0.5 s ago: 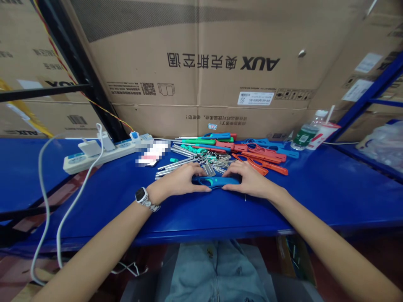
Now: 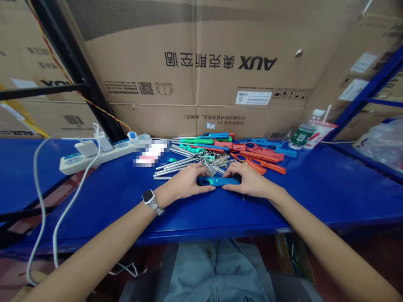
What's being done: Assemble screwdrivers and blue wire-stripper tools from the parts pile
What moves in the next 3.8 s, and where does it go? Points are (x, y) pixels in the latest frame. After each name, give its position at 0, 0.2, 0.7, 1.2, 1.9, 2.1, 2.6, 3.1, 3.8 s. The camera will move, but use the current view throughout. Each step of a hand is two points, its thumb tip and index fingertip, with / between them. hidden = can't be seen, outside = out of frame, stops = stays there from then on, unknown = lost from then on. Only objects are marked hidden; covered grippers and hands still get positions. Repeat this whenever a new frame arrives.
blue tool with long metal tube: (215, 181) (216, 181) (209, 182) (212, 166) (172, 171) (167, 176) (165, 172) (191, 163) (186, 166)
left hand: (215, 189)/(211, 180) (215, 190)/(209, 180) (212, 190)/(209, 179) (198, 159)/(185, 179) (188, 147)/(178, 154) (186, 149)/(177, 159) (187, 152)/(181, 164) (198, 165)/(195, 172) (191, 168)/(187, 174)
right hand: (223, 187)/(224, 181) (222, 186)/(225, 181) (216, 188)/(214, 178) (225, 176)/(224, 176) (204, 151)/(203, 159) (191, 146)/(190, 148) (188, 146)/(190, 146) (228, 137)/(227, 139) (225, 139)/(220, 143)

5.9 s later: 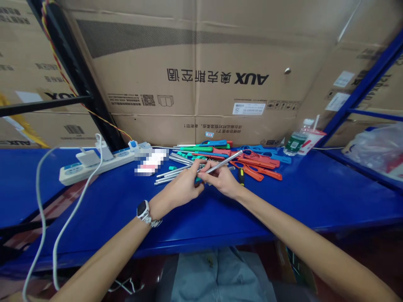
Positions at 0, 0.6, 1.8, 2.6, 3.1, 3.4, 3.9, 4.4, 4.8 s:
blue tool with long metal tube: (201, 178) (207, 168) (208, 192) (191, 193) stops
small green plastic collar: hidden (218, 158) hidden (174, 198) (174, 198) (174, 198) (174, 198) (174, 198) hidden
black and yellow screwdriver: (242, 180) (242, 180) (245, 177) (213, 147) (212, 159) (214, 157) (221, 154) stops
left hand: (201, 184)/(208, 164) (205, 179)/(204, 178) (215, 204)/(215, 189) (189, 165)/(192, 168) (189, 168)/(192, 172) (189, 171)/(192, 172) (200, 174)/(197, 173) stops
right hand: (194, 177)/(203, 176) (215, 152)/(215, 156) (233, 174)/(233, 167) (207, 148)/(211, 139) (206, 159)/(212, 149) (208, 157)/(214, 146) (215, 154)/(221, 145) stops

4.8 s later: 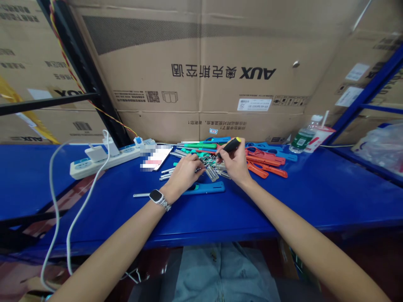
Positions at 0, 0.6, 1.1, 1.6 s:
blue tool with long metal tube: (195, 189) (195, 189) (207, 187) (206, 186)
black and yellow screwdriver: (227, 148) (225, 149) (238, 148) (232, 152)
left hand: (204, 169)/(203, 170) (205, 170)/(204, 171) (222, 193)/(216, 185) (218, 190)/(212, 184)
right hand: (219, 148)/(227, 141) (214, 151)/(224, 148) (228, 150)/(236, 145) (221, 156)/(229, 148)

